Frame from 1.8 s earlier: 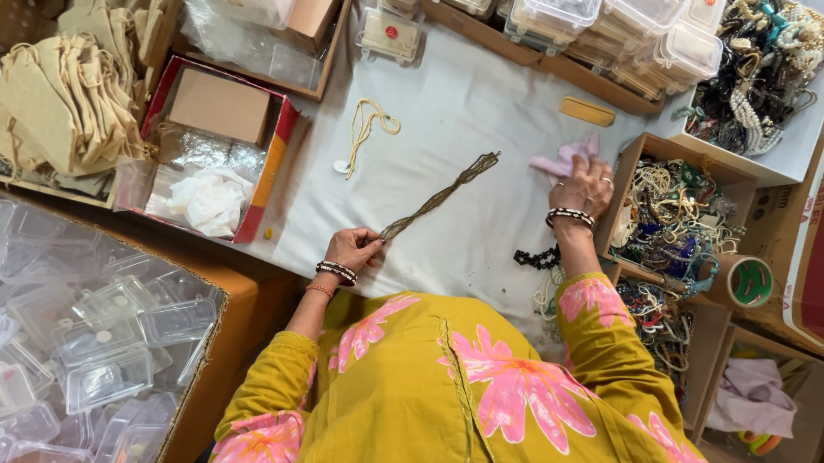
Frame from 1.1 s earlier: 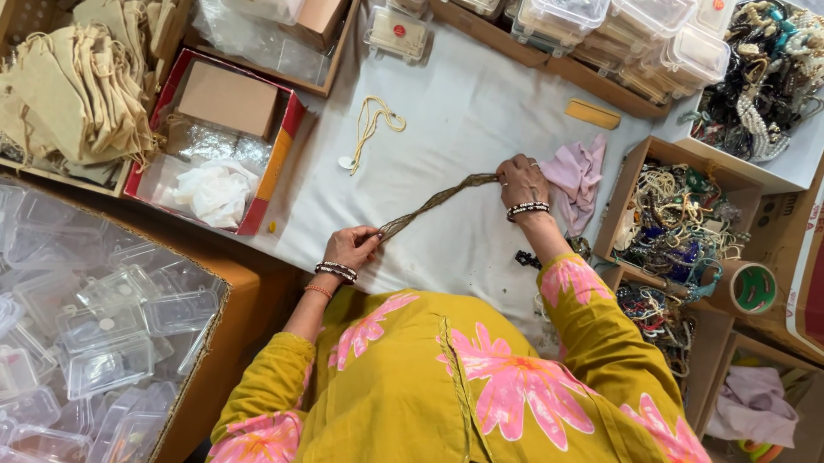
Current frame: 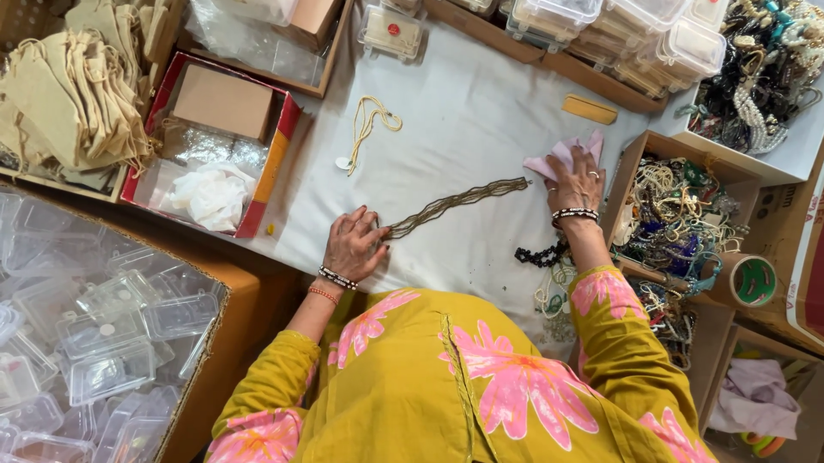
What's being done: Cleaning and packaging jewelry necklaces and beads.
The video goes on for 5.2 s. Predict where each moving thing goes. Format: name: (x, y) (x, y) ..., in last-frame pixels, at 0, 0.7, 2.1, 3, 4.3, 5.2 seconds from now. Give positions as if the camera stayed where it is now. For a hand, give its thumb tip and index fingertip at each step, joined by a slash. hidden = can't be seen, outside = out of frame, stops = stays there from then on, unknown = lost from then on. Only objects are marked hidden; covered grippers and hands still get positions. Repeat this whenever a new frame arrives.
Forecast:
dark bronze multi-strand necklace: (453, 201) (472, 197) (453, 207) (451, 208) (430, 214) (450, 209)
lilac cleaning cloth: (568, 157) (429, 207) (524, 166) (503, 170) (448, 193) (493, 182)
left hand: (384, 247)/(385, 231) (379, 241)/(381, 232) (384, 236)/(380, 227) (383, 232)/(379, 213) (382, 232)/(379, 213) (383, 231)/(381, 219)
right hand: (550, 184)/(549, 158) (428, 242)/(403, 225) (530, 190)/(524, 163) (510, 205)/(494, 174) (476, 225)/(451, 197) (505, 219)/(479, 192)

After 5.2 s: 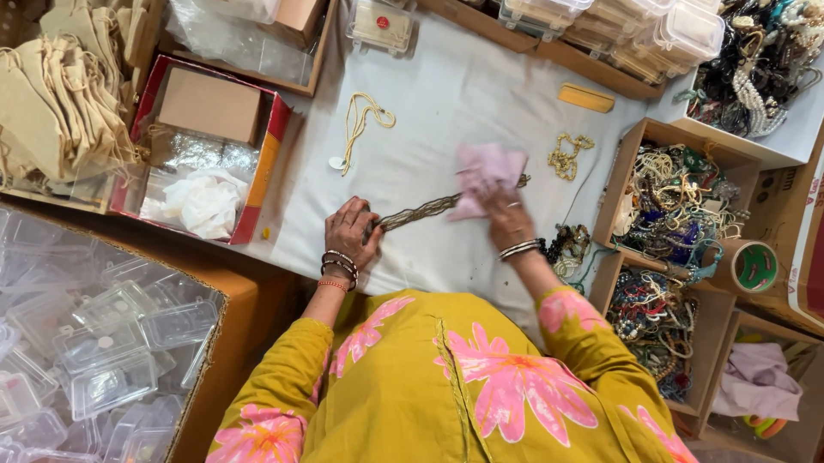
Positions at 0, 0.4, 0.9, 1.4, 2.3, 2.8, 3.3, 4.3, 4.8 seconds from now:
dark bronze multi-strand necklace: (444, 205) (427, 210) (449, 201) (458, 198) (455, 198) (454, 200) (452, 200) (446, 202) (457, 199)
lilac cleaning cloth: (487, 175) (441, 175) (497, 166) (403, 195) (405, 200) (528, 164) (495, 199) (474, 186) (390, 219)
right hand: (500, 212)/(473, 186) (465, 216)/(438, 192) (525, 205)/(501, 180) (424, 244)/(393, 224) (429, 242)/(399, 223) (546, 198)/(531, 177) (498, 215)/(504, 191) (499, 206)/(473, 183) (430, 233)/(403, 207)

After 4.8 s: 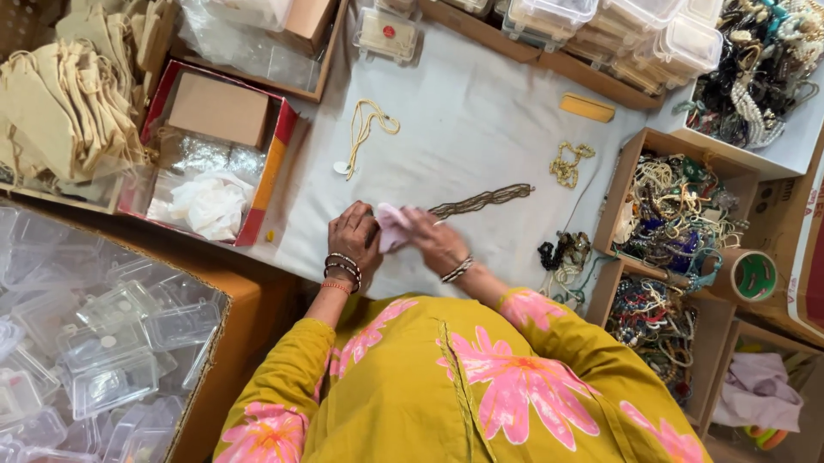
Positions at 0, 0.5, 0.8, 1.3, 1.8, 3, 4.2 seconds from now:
lilac cleaning cloth: (393, 225) (522, 176) (412, 207) (510, 179) (394, 221) (511, 198) (487, 216)
left hand: (379, 231)/(375, 223) (382, 232)/(379, 223) (383, 233)/(379, 222) (382, 232)/(379, 222) (381, 230)/(378, 221) (383, 229)/(378, 223) (345, 177)/(337, 174)
right hand: (433, 239)/(406, 213) (538, 207)/(519, 181) (446, 230)/(425, 205) (536, 205)/(512, 185) (430, 240)/(403, 225) (530, 223)/(516, 204) (498, 247)/(492, 225)

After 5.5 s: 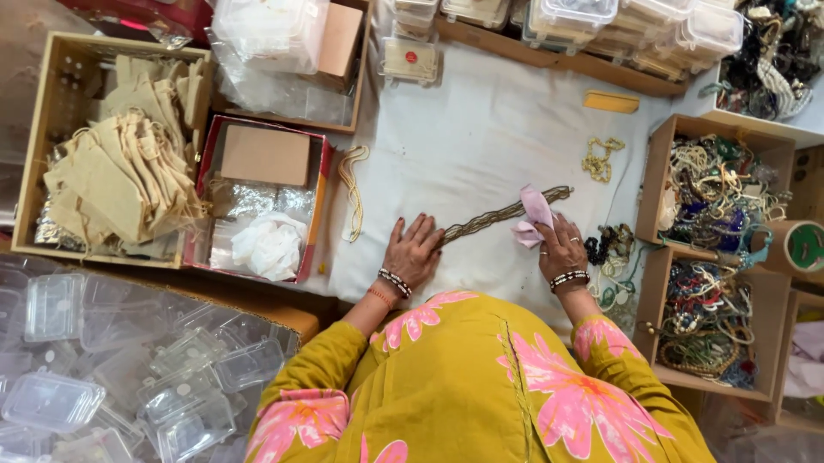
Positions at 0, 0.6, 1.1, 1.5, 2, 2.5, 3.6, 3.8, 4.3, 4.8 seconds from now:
dark bronze multi-strand necklace: (500, 215) (490, 222) (478, 224) (472, 226) (492, 218) (507, 214) (489, 214) (489, 217) (484, 218) (478, 219)
lilac cleaning cloth: (532, 215) (527, 212) (506, 203) (502, 194) (555, 185) (449, 225) (616, 188) stops
left hand: (438, 253)/(441, 228) (424, 250)/(424, 237) (425, 245)/(422, 237) (426, 244)/(422, 236) (425, 245)/(422, 237) (424, 246)/(421, 237) (419, 245)/(417, 237) (417, 241)/(412, 237) (409, 240)/(413, 233) (404, 237)/(403, 235)
right hand: (547, 242)/(538, 222) (540, 238)/(528, 219) (530, 222)/(510, 201) (518, 218)/(511, 190) (571, 216)/(551, 187) (477, 241)/(454, 223) (561, 201)/(558, 192) (556, 206)/(556, 187) (552, 210)/(552, 196) (551, 210)/(551, 201)

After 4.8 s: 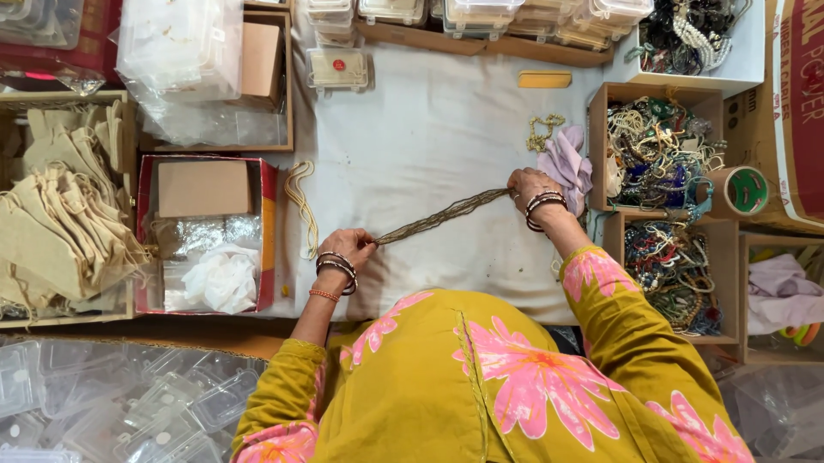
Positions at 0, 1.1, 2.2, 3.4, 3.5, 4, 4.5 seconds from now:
dark bronze multi-strand necklace: (444, 215) (445, 217) (447, 221) (457, 202) (456, 203) (460, 201) (458, 211)
lilac cleaning cloth: (565, 162) (565, 162) (565, 162) (567, 158) (568, 158) (396, 216) (527, 168)
left hand: (372, 246)/(371, 243) (373, 248)/(371, 246) (378, 245)/(373, 242) (391, 252)/(390, 239) (393, 252)/(392, 238) (387, 241)/(384, 233) (390, 241)/(385, 237)
right hand: (512, 195)/(512, 186) (515, 207)/(517, 198) (515, 212)/(520, 196) (568, 184)/(573, 158) (575, 188)/(570, 171) (421, 230)/(411, 216) (532, 185)/(532, 177)

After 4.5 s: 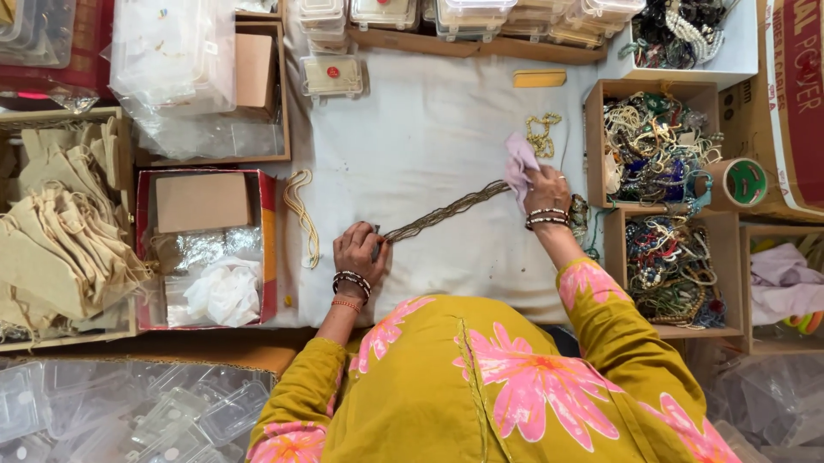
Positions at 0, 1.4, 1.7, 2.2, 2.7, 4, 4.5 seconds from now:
lilac cleaning cloth: (519, 163) (474, 180) (510, 169) (477, 184) (416, 217) (521, 169) (484, 179)
right hand: (525, 180)/(525, 172) (497, 202)/(477, 184) (517, 177)/(513, 164) (500, 202)/(481, 189) (450, 220)/(428, 213) (531, 182)/(527, 171) (506, 200)/(488, 186)

